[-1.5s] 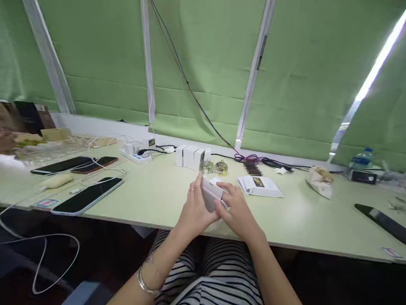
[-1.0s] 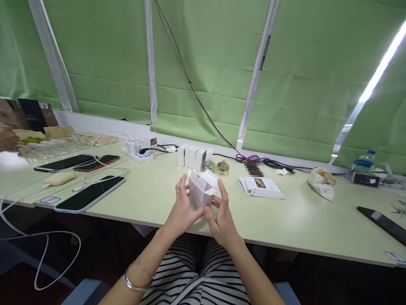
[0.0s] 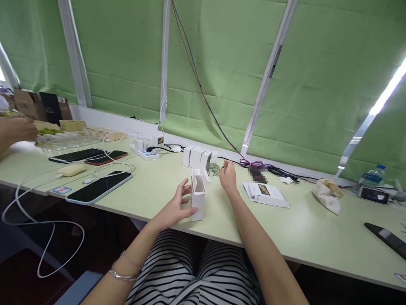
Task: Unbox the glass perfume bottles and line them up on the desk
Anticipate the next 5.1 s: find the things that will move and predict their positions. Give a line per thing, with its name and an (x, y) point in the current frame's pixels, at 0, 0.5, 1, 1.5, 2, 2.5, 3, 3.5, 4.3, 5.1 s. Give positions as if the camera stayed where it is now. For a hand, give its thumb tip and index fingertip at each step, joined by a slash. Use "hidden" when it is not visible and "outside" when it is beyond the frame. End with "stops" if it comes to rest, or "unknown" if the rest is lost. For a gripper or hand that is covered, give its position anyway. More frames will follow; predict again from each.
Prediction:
white perfume box with printed text: (198, 196) (174, 177) stops
round glass perfume bottle: (214, 169) (214, 169) (213, 171) (210, 176) (216, 188) stops
left hand: (198, 206)/(189, 179) (182, 190)/(158, 173) (185, 192)/(162, 176) (183, 191)/(161, 172) (199, 195)/(205, 179) (209, 183)/(207, 179) (212, 178)/(209, 176) (221, 166)/(220, 164) (224, 171)/(221, 168) (224, 171)/(221, 169)
right hand: (224, 171)/(223, 163) (219, 171)/(222, 163) (216, 173)/(217, 164) (215, 178)/(213, 171) (223, 192)/(219, 184) (225, 196)/(222, 188) (224, 195)/(222, 187) (227, 174)/(223, 174) (223, 175)/(219, 170) (223, 176)/(219, 172)

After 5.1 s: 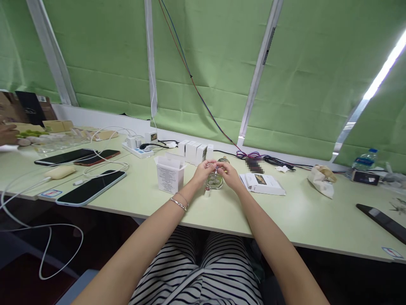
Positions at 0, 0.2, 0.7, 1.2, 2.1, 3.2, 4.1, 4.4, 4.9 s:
left hand: (218, 164)/(216, 163) (219, 164)/(216, 162) (219, 165)/(216, 162) (219, 166)/(216, 164) (214, 170)/(216, 163) (213, 171)/(214, 164) (218, 170)/(221, 173) stops
right hand: (218, 169)/(214, 165) (219, 169)/(214, 165) (218, 169)/(215, 165) (218, 170)/(215, 167) (219, 171)/(216, 169) (217, 170)/(215, 169) (216, 178)/(213, 169) (215, 183)/(213, 168) (215, 181)/(212, 168)

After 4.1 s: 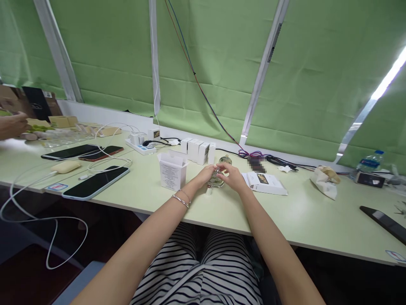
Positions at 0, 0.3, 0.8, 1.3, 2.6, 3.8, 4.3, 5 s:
small silver bottle cap: (209, 191) (209, 191) (209, 191) (209, 191) (209, 191) (209, 191) (209, 188) (222, 169)
left hand: (220, 168)/(223, 171) (221, 168)/(221, 172) (220, 167)/(222, 171) (221, 167)/(222, 172) (217, 169)/(221, 172) (217, 168)/(220, 172) (214, 169)/(214, 173) (222, 169)/(222, 176)
right hand: (217, 176)/(215, 167) (216, 180)/(215, 166) (217, 179)/(215, 166) (217, 172)/(216, 167) (219, 168)/(219, 169) (222, 168)/(218, 168) (206, 192)/(212, 188) (224, 165)/(222, 167)

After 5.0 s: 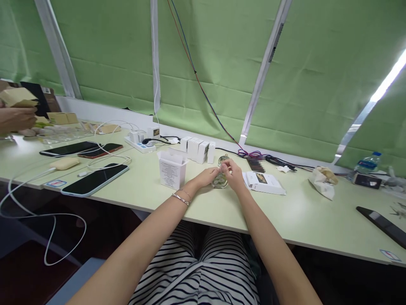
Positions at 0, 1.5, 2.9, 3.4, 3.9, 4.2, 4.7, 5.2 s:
white perfume box with printed text: (172, 170) (172, 170) (171, 172) (204, 183) (204, 189) (204, 189) stops
round glass perfume bottle: (219, 180) (220, 180) (217, 179) (221, 176) (238, 155) (221, 160) (204, 171) hidden
small silver bottle cap: (221, 169) (223, 168) (222, 166) (226, 165) (256, 160) (242, 162) (214, 164) hidden
left hand: (222, 168)/(222, 175) (219, 169)/(221, 177) (173, 168)/(158, 156) (199, 189)/(190, 164) (197, 195)/(190, 169) (196, 196)/(191, 178) (196, 196)/(194, 180) (196, 197)/(195, 182)
right hand: (223, 165)/(221, 167) (226, 162)/(225, 168) (218, 178)/(220, 163) (222, 177)/(222, 163) (241, 159)/(259, 157) (226, 167)/(247, 161) (213, 171)/(216, 163) (209, 174)/(210, 175)

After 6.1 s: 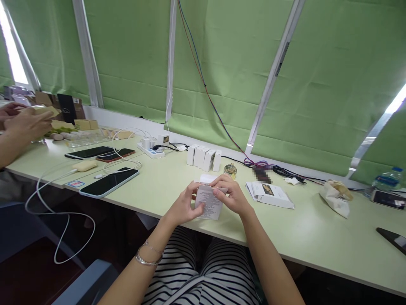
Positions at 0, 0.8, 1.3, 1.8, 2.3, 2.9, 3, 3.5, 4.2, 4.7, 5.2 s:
left hand: (202, 204)/(203, 189) (201, 204)/(205, 188) (201, 203)/(205, 190) (201, 204)/(204, 191) (202, 203)/(200, 183) (201, 202)/(204, 189) (201, 203)/(204, 189) (203, 202)/(195, 180) (201, 203)/(202, 187) (202, 203)/(201, 187) (201, 204)/(199, 186)
right hand: (213, 190)/(212, 195) (220, 194)/(225, 182) (221, 194)/(232, 186) (221, 197)/(232, 195) (221, 197)/(220, 191) (220, 197)/(226, 189) (220, 197)/(230, 188) (220, 197)/(222, 192) (219, 197)/(224, 181) (221, 198)/(221, 191) (225, 192)/(221, 188)

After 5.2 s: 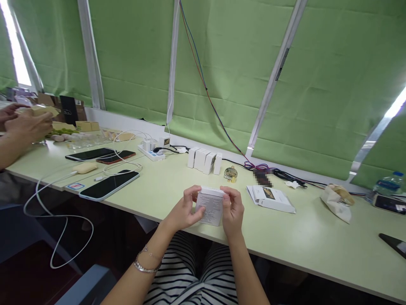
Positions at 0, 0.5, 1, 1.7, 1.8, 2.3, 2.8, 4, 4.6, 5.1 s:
white perfume box with printed text: (211, 207) (210, 206) (210, 206) (210, 206) (210, 205) (211, 199) (228, 148) (225, 163) stops
flattened white perfume box with gold picture: (273, 198) (273, 198) (273, 198) (273, 198) (273, 198) (273, 198) (273, 198) hidden (253, 181) (219, 204)
left hand: (202, 208)/(200, 190) (202, 207)/(202, 193) (202, 207)/(201, 194) (202, 207)/(205, 193) (202, 207)/(205, 193) (203, 198)/(197, 178) (204, 204)/(205, 185) (208, 206)/(212, 201) (209, 204)/(210, 194) (213, 208)/(211, 190)
right hand: (227, 196)/(223, 192) (226, 197)/(222, 194) (226, 198)/(221, 195) (221, 202)/(218, 197) (219, 204)/(217, 198) (220, 199)/(219, 189) (230, 145)/(234, 141) unknown

